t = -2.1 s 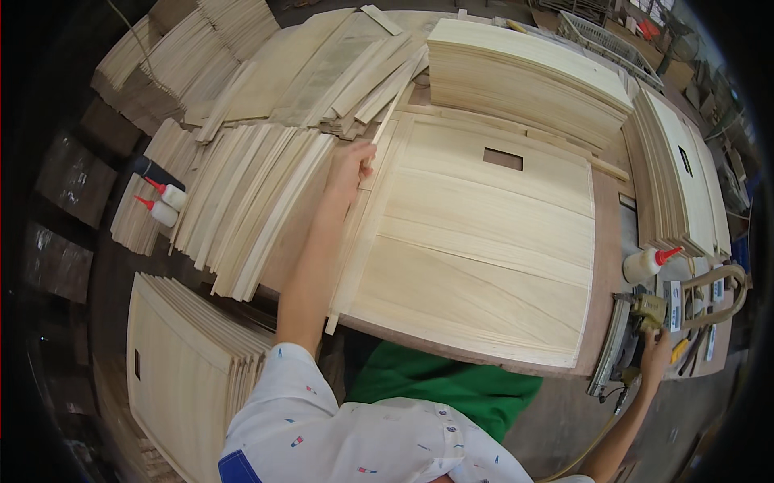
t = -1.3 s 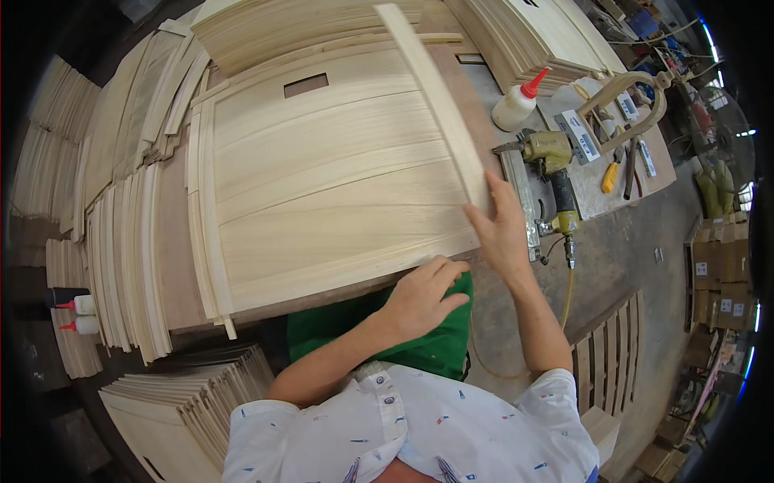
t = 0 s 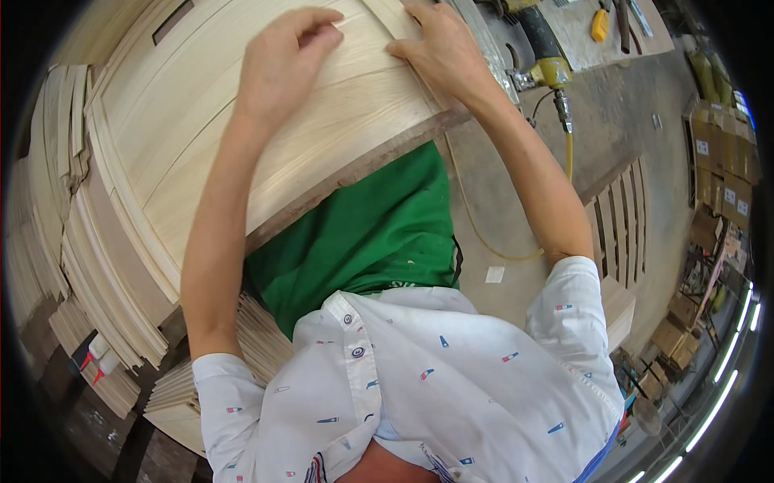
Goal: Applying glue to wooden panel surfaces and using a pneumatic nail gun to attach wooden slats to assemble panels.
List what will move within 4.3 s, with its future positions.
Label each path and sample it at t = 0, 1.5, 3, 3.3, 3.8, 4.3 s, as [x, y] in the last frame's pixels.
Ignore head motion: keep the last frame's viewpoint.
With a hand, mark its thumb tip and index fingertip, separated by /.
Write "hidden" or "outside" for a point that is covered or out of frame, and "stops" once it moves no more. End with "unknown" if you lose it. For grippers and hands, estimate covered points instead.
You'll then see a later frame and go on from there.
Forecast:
narrow wooden slat: [402, 34] [397, 23] [412, 35] [412, 35] [412, 35] [381, 15]
pneumatic nail gun: [522, 30] [519, 36] outside outside [558, 60] [557, 108]
left hand: [337, 38]/[334, 24] outside outside outside outside [431, 135]/[442, 65]
right hand: [399, 42]/[415, 21] [525, 31]/[533, 33] outside outside [558, 65]/[566, 70] [558, 106]/[565, 112]

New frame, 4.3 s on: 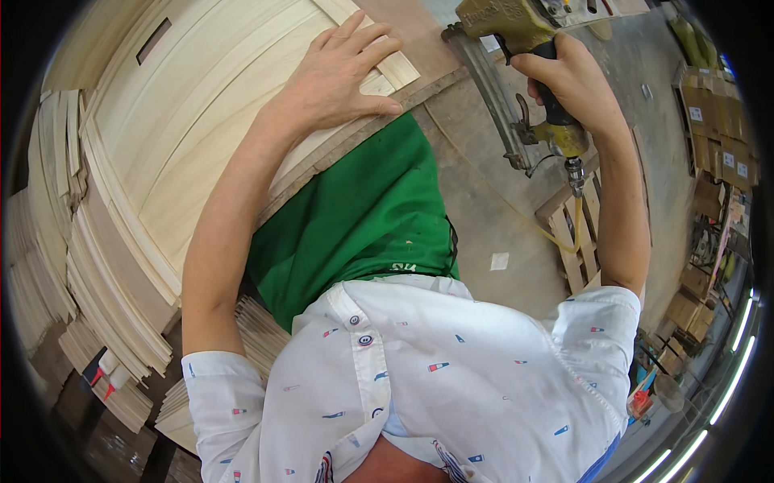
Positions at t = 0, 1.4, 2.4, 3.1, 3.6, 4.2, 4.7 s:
narrow wooden slat: [346, 12] outside stops
pneumatic nail gun: [518, 63] [502, 50] outside outside outside [438, 6] outside
left hand: [398, 110]/[398, 43] [404, 83]/[395, 32] [398, 64]/[385, 29] [374, 44]/[367, 41] [252, 7]/[245, 4] [261, 11]/[253, 1] [256, 13]/[251, 5]
right hand: [516, 59]/[527, 66] [502, 68]/[519, 68] outside outside outside [437, 18]/[455, 17] outside

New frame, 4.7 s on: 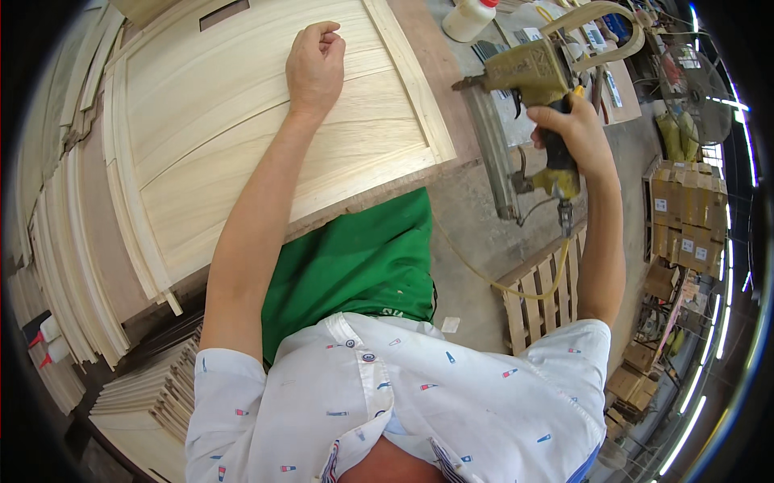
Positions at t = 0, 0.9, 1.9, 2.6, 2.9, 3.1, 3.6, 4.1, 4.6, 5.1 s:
narrow wooden slat: [410, 66] [410, 66] outside outside outside outside hidden hidden hidden hidden
pneumatic nail gun: [532, 109] [522, 91] hidden hidden hidden hidden hidden [503, 78] stops
framed wooden panel with handle slot: [260, 109] [257, 112] [196, 140] [193, 456] [195, 462] [197, 470] [158, 463] stops
left hand: [337, 41]/[334, 30] [262, 241]/[249, 220] [139, 312]/[124, 303] outside outside outside outside [231, 190]/[226, 173] [240, 200]/[232, 181] [246, 189]/[238, 170]
right hand: [530, 111]/[534, 111] [494, 114]/[499, 98] [434, 81]/[439, 65] [130, 420]/[125, 397] [132, 397]/[124, 375] [135, 400]/[124, 379] [126, 331]/[117, 311] outside outside unknown

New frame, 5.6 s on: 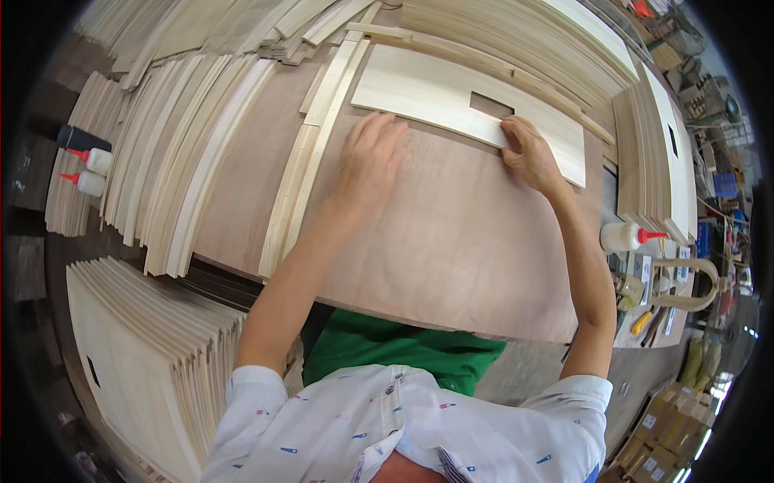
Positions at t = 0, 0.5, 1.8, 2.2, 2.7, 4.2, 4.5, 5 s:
plain wooden board: hidden hidden outside [528, 1] [479, 121] [440, 248] stops
left hand: [398, 153]/[403, 126] [429, 112]/[427, 106] outside outside [334, 98]/[309, 79] [326, 280]/[315, 252] [363, 303]/[365, 262] [355, 297]/[360, 257]
right hand: [510, 149]/[505, 123] [528, 142]/[531, 114] [635, 74]/[634, 77] [631, 77]/[631, 78] [616, 206]/[615, 197] [557, 313]/[565, 304] [557, 309]/[567, 299] [554, 302]/[565, 294]

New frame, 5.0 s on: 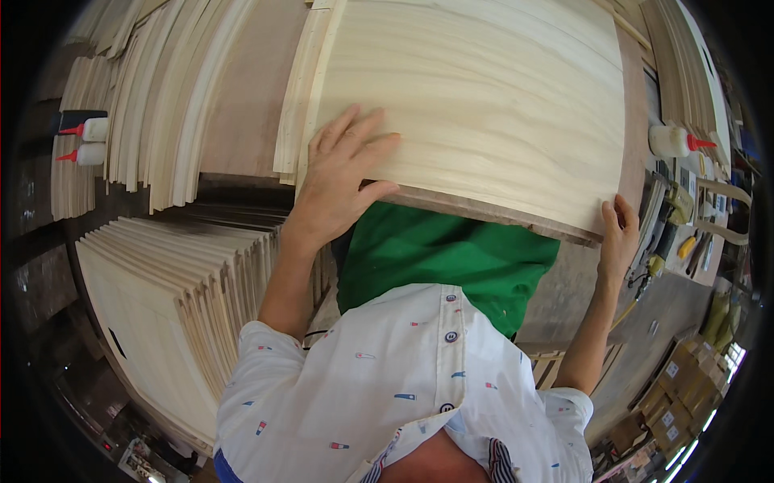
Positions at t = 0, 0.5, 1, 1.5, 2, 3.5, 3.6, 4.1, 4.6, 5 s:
plain wooden board: [481, 139] [479, 156] stops
white glue bottle with red nozzle: [670, 141] [670, 141] [668, 123] [509, 135] [480, 70] [356, 91] [356, 83] [375, 10] outside outside
left hand: [391, 189]/[395, 140] [413, 183]/[434, 151] [442, 202]/[456, 173] [488, 143]/[475, 104] [455, 139]/[434, 96] [456, 179]/[448, 152] [455, 178]/[449, 149] [451, 182]/[448, 154] stops
right hand: [609, 204]/[617, 197] [661, 158]/[677, 165] [656, 115]/[667, 124] [515, 172]/[528, 95] [487, 89]/[479, 62] [385, 108]/[383, 67] [386, 101]/[383, 59] [401, 24]/outside outside outside

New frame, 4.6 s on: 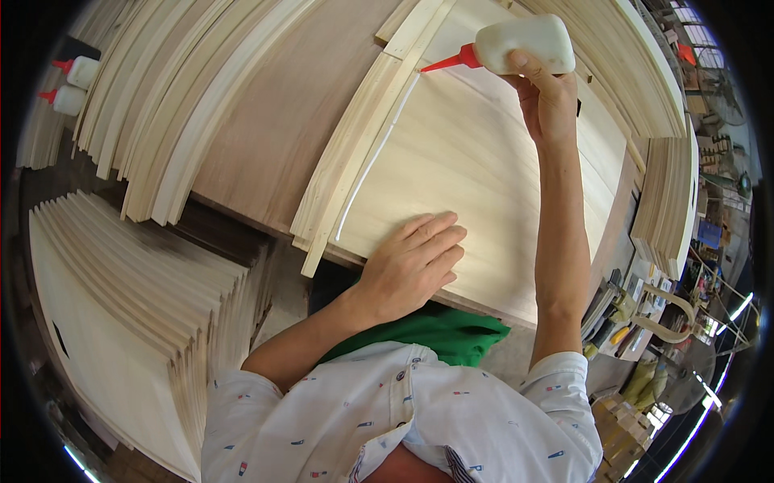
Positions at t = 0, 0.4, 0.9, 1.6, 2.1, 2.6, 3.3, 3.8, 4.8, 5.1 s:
white glue bottle with red nozzle: [520, 46] [537, 11] outside [590, 39] [642, 117] [661, 164] [654, 200] [642, 250] [605, 339] [606, 360]
left hand: [449, 276]/[458, 253] [448, 278]/[459, 256] [445, 277]/[457, 256] [437, 271]/[448, 255] [427, 265]/[439, 252] [417, 260]/[428, 247] [421, 250]/[432, 239] [429, 243]/[439, 229] [434, 240]/[443, 224] [431, 230]/[445, 210]
right hand: [517, 51]/[518, 29] [534, 11]/outside outside [585, 30]/[596, 28] [636, 111]/[648, 110] [659, 160]/[667, 159] [655, 194]/[659, 191] [647, 246]/[652, 240] [605, 340]/[612, 329] [607, 365]/[614, 350]

